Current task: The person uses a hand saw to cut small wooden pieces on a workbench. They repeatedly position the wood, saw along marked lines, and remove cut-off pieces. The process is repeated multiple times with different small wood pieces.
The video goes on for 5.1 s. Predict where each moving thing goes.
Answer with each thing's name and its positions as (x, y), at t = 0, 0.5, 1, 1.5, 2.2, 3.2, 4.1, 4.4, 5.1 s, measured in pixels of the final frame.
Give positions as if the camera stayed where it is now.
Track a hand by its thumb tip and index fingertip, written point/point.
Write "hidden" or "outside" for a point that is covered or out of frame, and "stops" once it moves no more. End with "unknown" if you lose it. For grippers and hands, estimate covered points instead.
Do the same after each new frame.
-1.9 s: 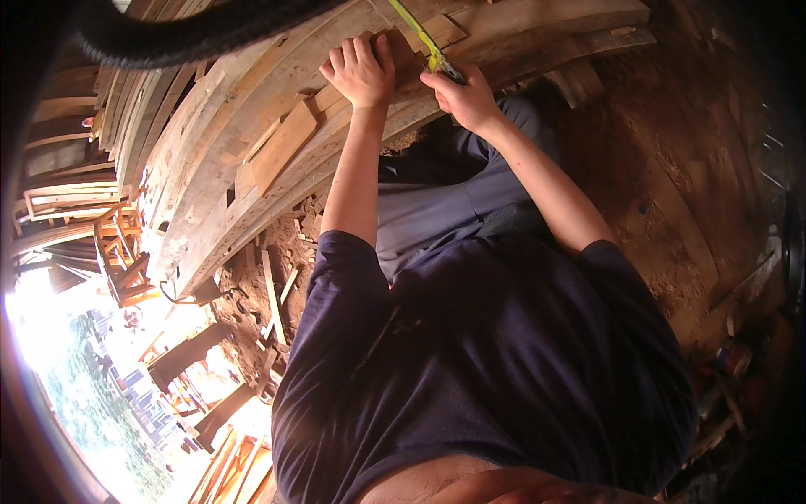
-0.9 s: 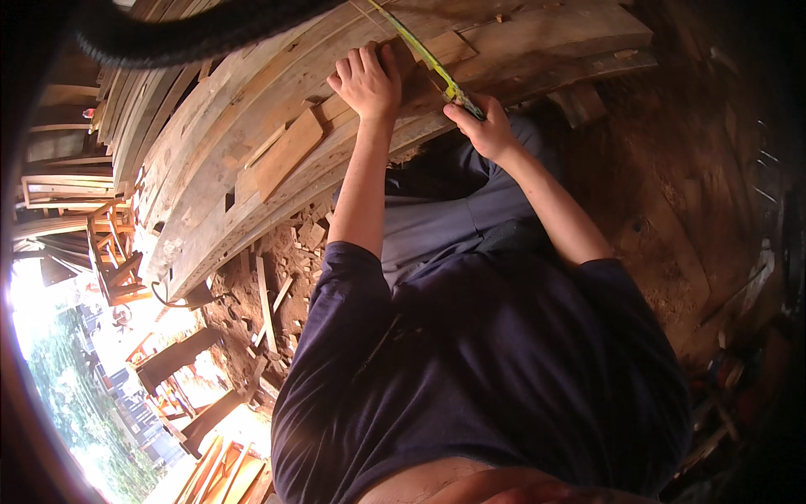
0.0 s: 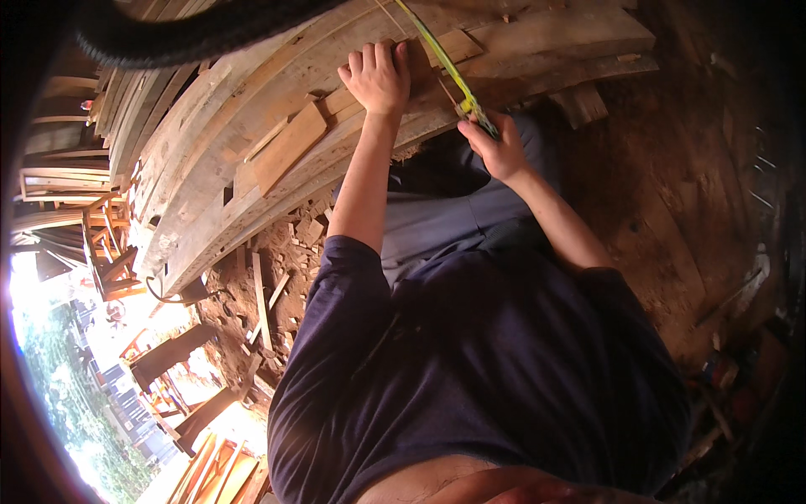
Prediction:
yellow-green hacksaw: (443, 59) (462, 75) (440, 57) (457, 81) (451, 62) (471, 82) (450, 69) (452, 76) (457, 70)
right hand: (460, 124)/(472, 136) (482, 157)/(494, 171) (458, 118)/(470, 128) (480, 149)/(495, 163) (469, 126)/(482, 138) (482, 162)/(500, 120) (477, 130)/(480, 103) (473, 145)/(479, 117) (480, 129)/(485, 100)

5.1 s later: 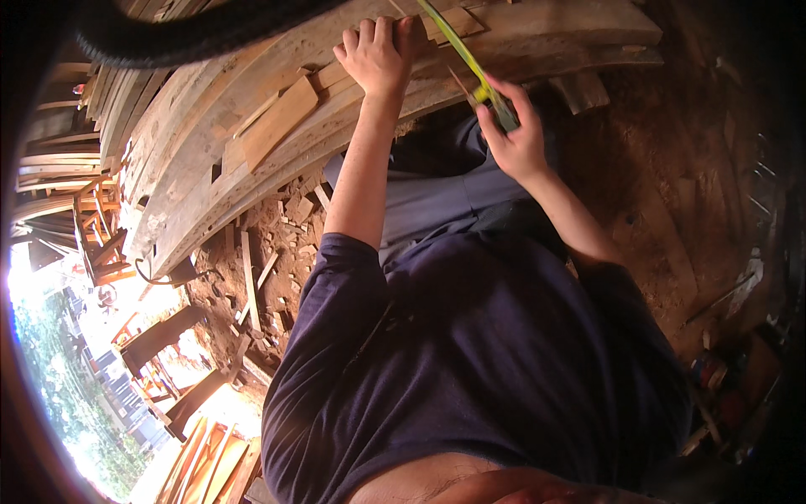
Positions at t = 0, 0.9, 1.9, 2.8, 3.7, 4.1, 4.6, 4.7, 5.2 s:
yellow-green hacksaw: (457, 45) (448, 41) (447, 44) (444, 34) (456, 61) (454, 59) (557, 40) (562, 37) (551, 28)
small dark brown wood block: (417, 40) (410, 35) (409, 32) (417, 41) (399, 38) (383, 75) (422, 78) stops
left hand: (406, 20)/(389, 27) (401, 15)/(385, 23) (400, 15)/(384, 22) (407, 23)/(390, 31) (399, 31)/(378, 25) (382, 69)/(382, 52) (444, 96)/(406, 53) (442, 92)/(398, 49) (427, 70)/(410, 51)
right hand: (479, 107)/(485, 77) (468, 118)/(478, 87) (475, 125)/(485, 91) (469, 103)/(476, 72) (491, 149)/(501, 116) (496, 154)/(505, 114) (557, 130)/(582, 91) (563, 133)/(588, 95) (564, 129)/(586, 89)

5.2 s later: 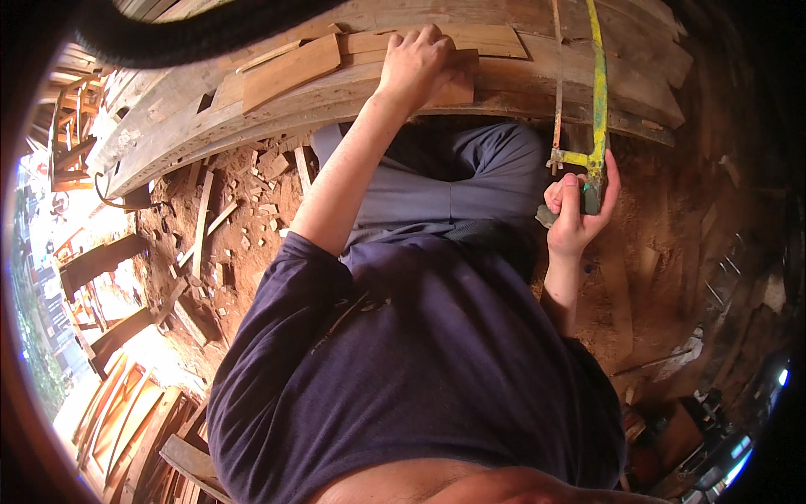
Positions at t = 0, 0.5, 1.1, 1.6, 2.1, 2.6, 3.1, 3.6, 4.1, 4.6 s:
yellow-green hacksaw: (597, 86) (574, 75) (533, 39) (519, 29) (516, 24) (510, 12) (504, 11) (491, 19) (511, 14) (540, 29)
small dark brown wood block: (455, 74) (463, 54) (470, 43) (475, 40) (471, 40) (471, 39) stops
left hand: (458, 72)/(449, 48) (466, 43)/(465, 27) (468, 20)/(452, 25) (477, 11)/(453, 24) (471, 13)/(458, 17) (469, 8)/(449, 26) (467, 8)/(449, 21) (466, 7)/(449, 23) (469, 4)/(448, 22) (462, 0)/(443, 20)
right hand: (571, 177)/(603, 150) (553, 174)/(589, 137) (521, 134)/(555, 93) (511, 122)/(541, 80) (505, 92)/(532, 60) (500, 71)/(522, 38) (498, 65)/(516, 35) (494, 75)/(505, 41) (500, 75)/(523, 44) (520, 98)/(550, 66)

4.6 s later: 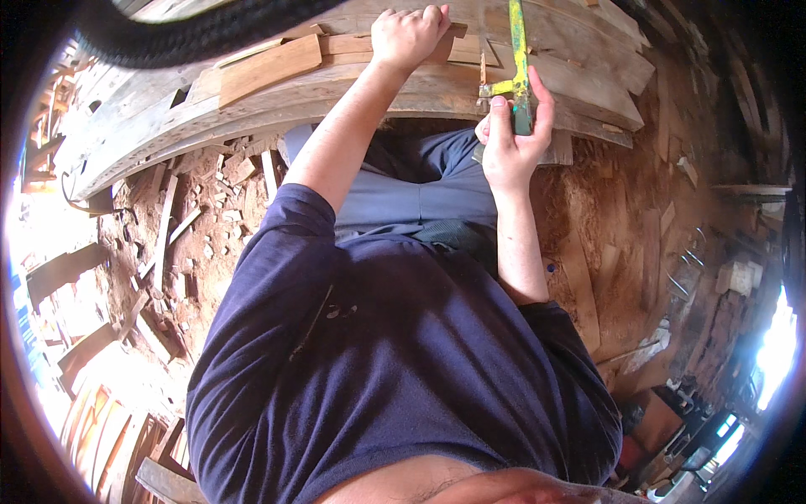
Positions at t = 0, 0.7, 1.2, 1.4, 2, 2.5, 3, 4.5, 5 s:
yellow-green hacksaw: (518, 38) (486, 32) (486, 33) (482, 20) (474, 34) (476, 33) (488, 30) (483, 12) (477, 17)
right hand: (496, 99)/(524, 71) (476, 88)/(497, 60) (479, 93)/(498, 65) (474, 66)/(494, 39) (473, 97)/(491, 68) (476, 92)/(494, 64) (481, 79)/(497, 51) (472, 73)/(493, 44) (468, 77)/(489, 42)

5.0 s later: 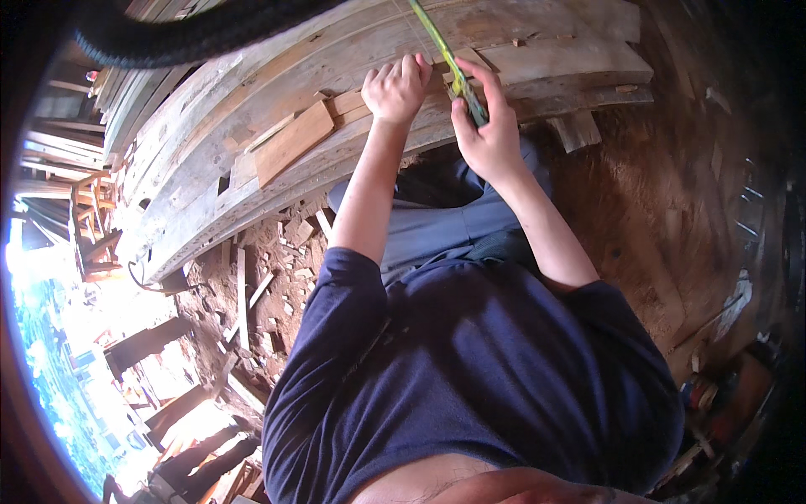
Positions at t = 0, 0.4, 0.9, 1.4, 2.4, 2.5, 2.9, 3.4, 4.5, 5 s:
yellow-green hacksaw: (438, 42) (443, 32) (443, 34) (442, 41) (449, 39) (453, 41) (464, 53) (484, 54) (452, 51) (440, 48)
left hand: (417, 54)/(411, 77) (411, 42)/(403, 64) stops
right hand: (456, 100)/(460, 60) (456, 87)/(459, 49) (460, 85)/(464, 48) (456, 90)/(458, 50) (467, 86)/(466, 50) (464, 88)/(465, 50) (476, 104)/(478, 67) (484, 102)/(492, 66) (461, 93)/(464, 54) (451, 85)/(456, 43)

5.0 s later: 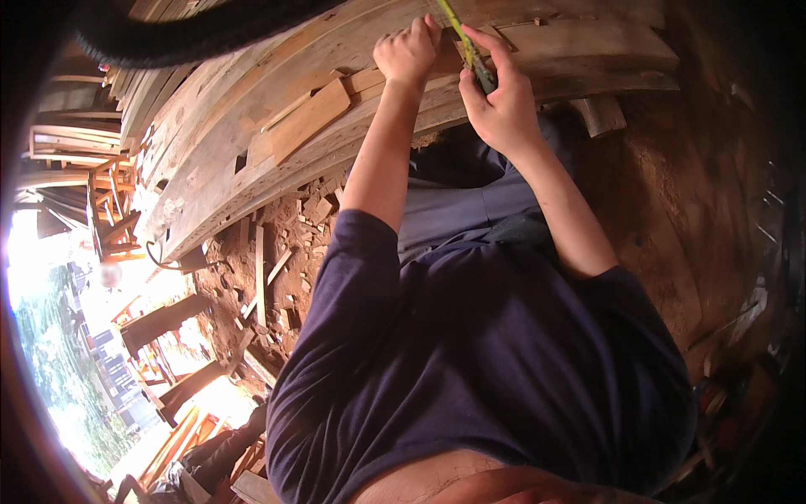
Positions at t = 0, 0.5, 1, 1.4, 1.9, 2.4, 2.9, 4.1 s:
yellow-green hacksaw: (456, 24) (464, 20) (468, 16) (465, 28) (479, 18) (474, 27) (480, 22) (468, 13)
left hand: (425, 17)/(418, 39) (427, 16)/(421, 36) (429, 17)/(422, 39) (425, 15)/(419, 37) (427, 15)/(419, 39) (433, 16)/(425, 39) (432, 15)/(425, 37) (443, 14)/(435, 28)
right hand: (469, 62)/(472, 18) (468, 57)/(474, 18) (471, 53)/(475, 14) (477, 78)/(480, 35) (488, 60)/(487, 24) (480, 59)/(483, 19) (482, 55)/(482, 17) (485, 64)/(486, 28)

